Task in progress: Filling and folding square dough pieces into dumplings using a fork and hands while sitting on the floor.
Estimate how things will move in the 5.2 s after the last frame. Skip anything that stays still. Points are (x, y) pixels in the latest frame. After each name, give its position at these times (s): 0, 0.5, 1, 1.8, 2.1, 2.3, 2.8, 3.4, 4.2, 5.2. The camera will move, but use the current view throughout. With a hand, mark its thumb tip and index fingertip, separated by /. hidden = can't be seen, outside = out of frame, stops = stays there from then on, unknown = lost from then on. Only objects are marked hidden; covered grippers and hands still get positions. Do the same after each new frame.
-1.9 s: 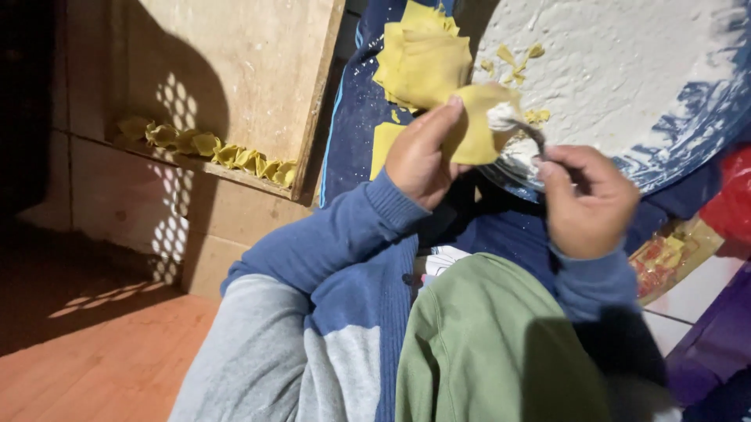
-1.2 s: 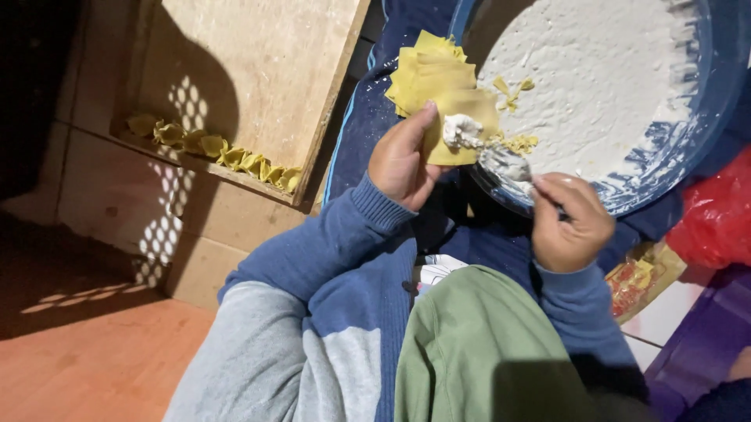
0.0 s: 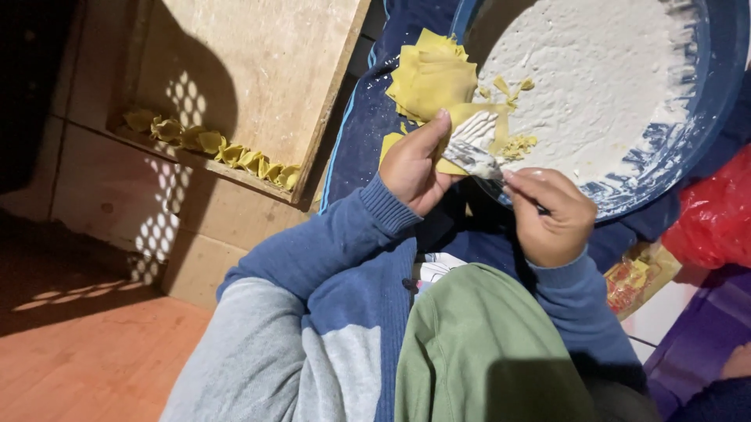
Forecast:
metal fork: (495, 171) (508, 170) (511, 167) (532, 140) (522, 133) (523, 132) (565, 99) (507, 200) (511, 173) (518, 180)
yellow dough wrapper: (474, 137) (450, 123) (448, 125) (471, 139) (476, 152) (474, 167) (466, 163) (476, 153) (464, 173) (480, 165)
left hand: (448, 110)/(471, 117) (419, 102)/(448, 112) (412, 87)/(444, 92) (465, 105)/(500, 111) (481, 122)/(489, 158) (484, 130)/(453, 178) (457, 110)/(462, 121) (460, 110)/(471, 123) (481, 138)/(495, 157) (485, 165)/(490, 150)
right hand: (504, 180)/(504, 179) (521, 179)/(519, 179) (520, 175)/(520, 176) (578, 146)/(554, 142) (563, 125)/(558, 152) (573, 108)/(560, 143) (593, 92)/(599, 98) (478, 178)/(486, 178) (485, 165)/(497, 150) (487, 165)/(493, 165)

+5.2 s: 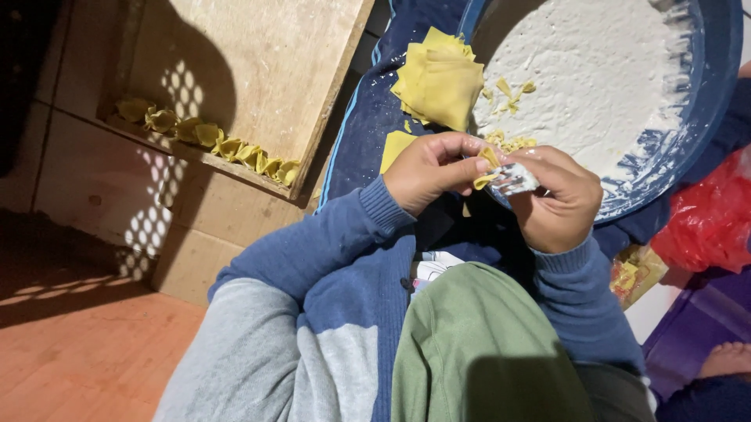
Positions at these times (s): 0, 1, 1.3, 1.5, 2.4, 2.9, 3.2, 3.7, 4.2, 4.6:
metal fork: (524, 181) (549, 162) (549, 161) (533, 157) (504, 159) (511, 171) (519, 160) (520, 152) stops
yellow dough wrapper: (486, 165) (487, 168) (491, 170) (494, 164) (486, 168) (403, 130) (254, 108) (176, 109) (291, 146) (293, 146)
left hand: (491, 165)/(495, 151) (473, 165)/(484, 149) (482, 170)/(486, 151) (484, 169)/(486, 148) (493, 179)/(500, 149) (412, 133)/(402, 112) (267, 107)/(256, 104) (176, 103)/(176, 108) (290, 137)/(281, 147) (298, 137)/(291, 141)
right hand: (494, 165)/(500, 165) (517, 168)/(518, 163) (512, 168)/(514, 165) (492, 179)/(509, 163) (493, 165)/(495, 163) (482, 176)/(484, 181) (500, 167)/(499, 163) (496, 159)/(498, 160) stops

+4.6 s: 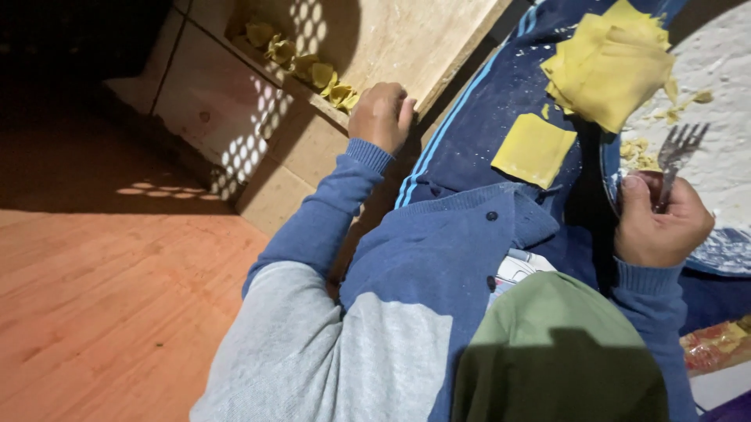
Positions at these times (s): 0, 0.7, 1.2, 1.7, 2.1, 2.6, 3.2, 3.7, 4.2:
metal fork: (670, 175) (666, 176) (710, 190) (701, 149) (653, 71) (660, 61) (729, 118) (658, 192) (674, 209)
yellow dough wrapper: hidden hidden (644, 68) (641, 62) (620, 55) (605, 74) (562, 79) (572, 142) (574, 142)
left hand: (410, 100)/(401, 103) (620, 132)/(623, 109) (619, 134)/(659, 105) (622, 65)/(617, 72) (616, 86)/(611, 82) (579, 60)/(579, 67) (556, 64)/(570, 46) (569, 124)/(588, 120) (568, 120)/(590, 122)
right hand: (637, 178)/(636, 177) (633, 182)/(635, 177) (716, 219)/(719, 199) (674, 164)/(673, 165) (611, 102)/(629, 89) (623, 88)/(628, 87) (737, 142)/(711, 140) (671, 206)/(660, 209) (700, 227)/(676, 242)

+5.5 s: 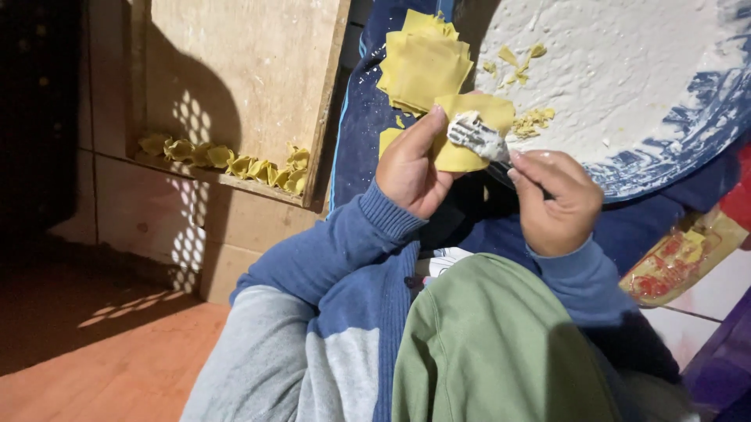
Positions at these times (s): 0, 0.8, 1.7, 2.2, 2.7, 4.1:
metal fork: (502, 154) (576, 155) (541, 170) (571, 149) (542, 156) (487, 153)
yellow dough wrapper: (473, 131) (437, 128) (478, 167) (472, 182) (474, 160) (443, 119)
left hand: (443, 106)/(464, 102) (405, 103)/(434, 93) (473, 136)/(466, 176) (461, 135)/(486, 172) (448, 127)/(475, 141) (393, 82)/(433, 83)
right hand: (510, 164)/(512, 156) (602, 170)/(602, 186) (574, 174)/(567, 160) (591, 148)/(589, 136) (569, 153)/(567, 149) (505, 163)/(502, 157)

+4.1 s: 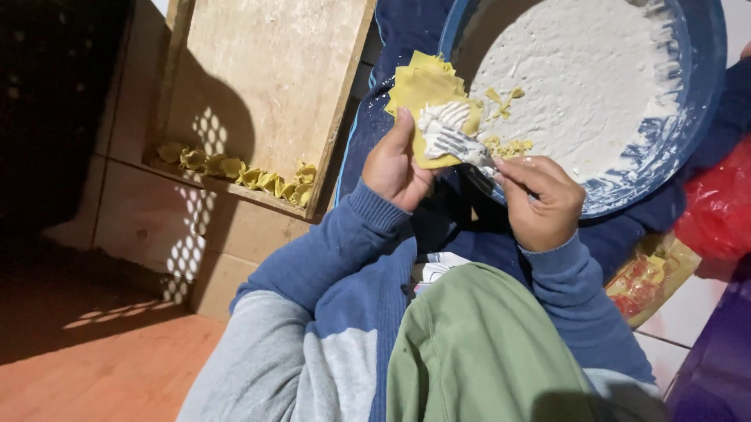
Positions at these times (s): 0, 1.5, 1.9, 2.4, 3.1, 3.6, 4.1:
metal fork: (482, 159) (504, 209) (550, 190) (517, 207) (514, 195) (532, 180) (518, 180)
yellow dough wrapper: (446, 131) (454, 188) (477, 173) (469, 184) (460, 189) (468, 187) (476, 179)
left hand: (406, 98)/(438, 102) (444, 151)/(479, 158) (456, 172)/(475, 154) (468, 184)/(472, 163) (452, 188)/(462, 172) (457, 185)/(463, 168) (462, 187)/(472, 162)
right hand: (497, 169)/(495, 162) (467, 192)/(475, 183) (483, 166)/(501, 164) (470, 184)/(479, 180) (478, 189)/(489, 170) (493, 178)/(494, 177) (468, 188)/(491, 171)

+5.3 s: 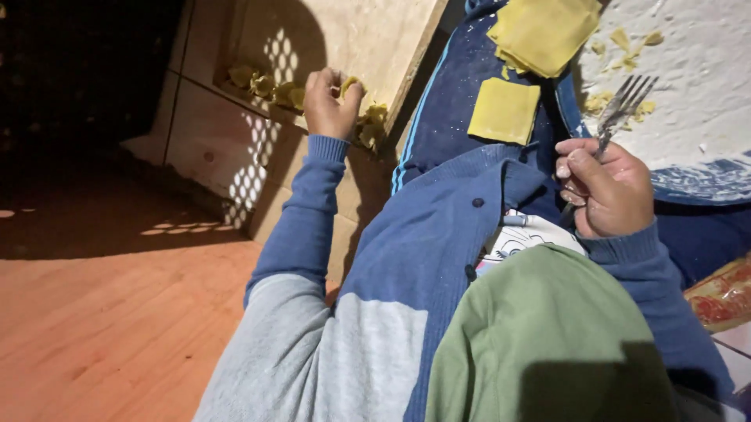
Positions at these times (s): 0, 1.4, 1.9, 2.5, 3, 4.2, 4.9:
metal fork: (606, 134) (591, 133) (631, 127) (670, 156) (684, 156) (649, 161) (602, 136)
yellow dough wrapper: (351, 88) (356, 111) stops
yellow dough wrapper: hidden (547, 19) (545, 26) (536, 99) (534, 102) (531, 99) (574, 104)
left hand: (354, 83)/(342, 91) (548, 54)/(546, 58) (538, 20)/(536, 28) (527, 80)/(550, 72) (525, 87)/(540, 86) (521, 80)/(538, 80) (549, 76)/(575, 80)
right hand: (572, 150)/(563, 147) (558, 158)/(551, 147) (599, 157)/(594, 132) (698, 172)/(683, 155) (730, 168)/(721, 198) (671, 166)/(664, 162) (610, 148)/(613, 139)

